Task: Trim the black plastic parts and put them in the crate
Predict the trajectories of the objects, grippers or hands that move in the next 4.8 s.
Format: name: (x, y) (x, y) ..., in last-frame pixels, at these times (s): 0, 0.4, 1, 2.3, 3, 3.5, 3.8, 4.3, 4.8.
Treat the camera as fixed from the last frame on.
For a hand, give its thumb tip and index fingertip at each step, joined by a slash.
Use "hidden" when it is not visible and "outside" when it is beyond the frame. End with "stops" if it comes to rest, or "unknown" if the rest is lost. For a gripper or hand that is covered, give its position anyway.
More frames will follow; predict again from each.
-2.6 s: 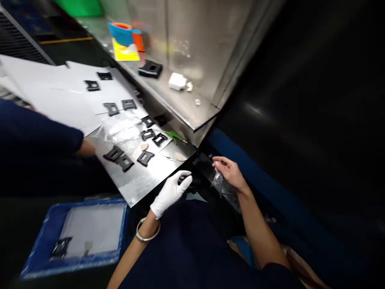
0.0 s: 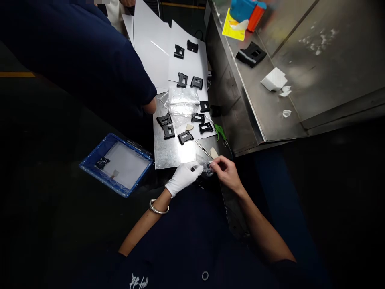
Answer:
black plastic part: (196, 172) (192, 174) (187, 165) (194, 172) (192, 163) (188, 167) (181, 181) (162, 188) (108, 190)
small clear plastic bag: (207, 170) (201, 172) (202, 170) (196, 169) (193, 165) (189, 168) (181, 179) (163, 186) (109, 190)
left hand: (203, 167)/(201, 173) (198, 165)/(194, 173) (187, 163)/(186, 161) (195, 172)/(195, 169) (193, 169)/(192, 164) (190, 171)/(189, 167) (185, 183)/(184, 185) (166, 194)/(165, 199) (114, 193)/(113, 199)
right hand: (212, 162)/(213, 167) (204, 170)/(204, 172) (205, 165)/(207, 168) (198, 171)/(198, 175) (196, 172)/(195, 176) (191, 174)/(192, 177) (188, 186)/(189, 190) (170, 204)/(173, 208) (105, 196)/(112, 199)

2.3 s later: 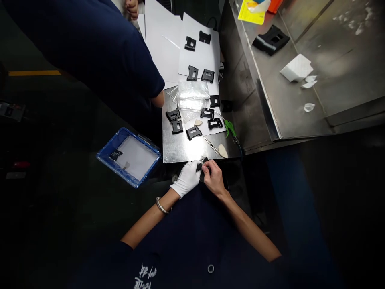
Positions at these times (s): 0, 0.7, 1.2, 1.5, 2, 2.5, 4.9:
black plastic part: (200, 167) (199, 158) (195, 162) (187, 175) (169, 180) (120, 179) (127, 156)
small clear plastic bag: (203, 165) (200, 160) (196, 163) (188, 174) (169, 179) (121, 179) (127, 156)
left hand: (201, 167)/(202, 165) (200, 164)/(199, 159) (196, 166)/(195, 162) (191, 177)/(190, 179) (173, 187)/(172, 192) (125, 183)/(124, 187) (119, 206)/(118, 208)
right hand: (205, 166)/(204, 170) (203, 168)/(202, 171) (198, 169)/(198, 172) (194, 180)/(195, 184) (176, 197)/(178, 200) (117, 184)/(123, 187) (122, 152)/(127, 153)

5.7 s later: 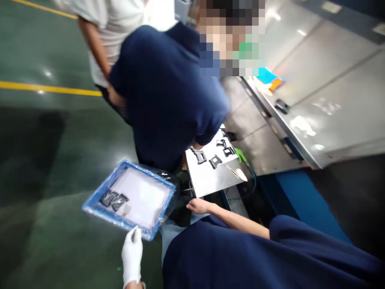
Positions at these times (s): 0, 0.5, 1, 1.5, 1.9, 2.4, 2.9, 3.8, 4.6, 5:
black plastic part: (215, 161) (215, 161) (225, 160) (240, 163) (246, 168) (247, 169) (245, 167) (246, 170) (242, 170) (242, 171)
slim trimming knife: (233, 172) (228, 168) (238, 159) (263, 156) (269, 161) (268, 161) (267, 162) (267, 162) (263, 163) (263, 164)
left hand: (139, 230)/(142, 229) (224, 167)/(219, 159) (231, 161)/(228, 157) (258, 160)/(250, 156) (267, 168)/(254, 160) (267, 168)/(258, 160) (265, 167)/(254, 160) (265, 168)/(257, 162) (258, 169)/(254, 163) (256, 168)/(252, 164)
right hand: (188, 207)/(193, 211) (233, 171)/(232, 170) (242, 160)/(239, 161) (273, 157)/(265, 152) (277, 160)/(272, 158) (276, 160)/(275, 160) (276, 160)/(275, 162) (273, 160)/(273, 162) (269, 161)/(269, 163) (268, 163)/(268, 164)

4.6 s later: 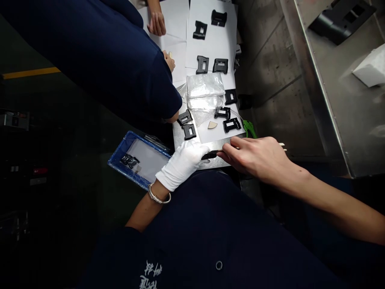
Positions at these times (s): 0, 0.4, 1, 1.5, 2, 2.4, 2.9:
black plastic part: (209, 155) (210, 155) (209, 153) (207, 152) (205, 141) (200, 136) (200, 134)
slim trimming knife: (232, 150) (231, 151) (232, 149) (229, 148) (231, 137) (219, 152) (219, 151)
left hand: (213, 158)/(213, 149) (211, 158)/(212, 151) (212, 155)/(209, 148) (214, 153)/(211, 144) (208, 146)/(204, 141) (201, 145)/(201, 136) (201, 144)/(203, 135)
right hand: (227, 151)/(232, 152) (223, 153)/(231, 153) (221, 152)/(230, 152) (218, 152)/(217, 146) (229, 145)/(221, 135) (220, 155)/(218, 147) (220, 154)/(219, 148)

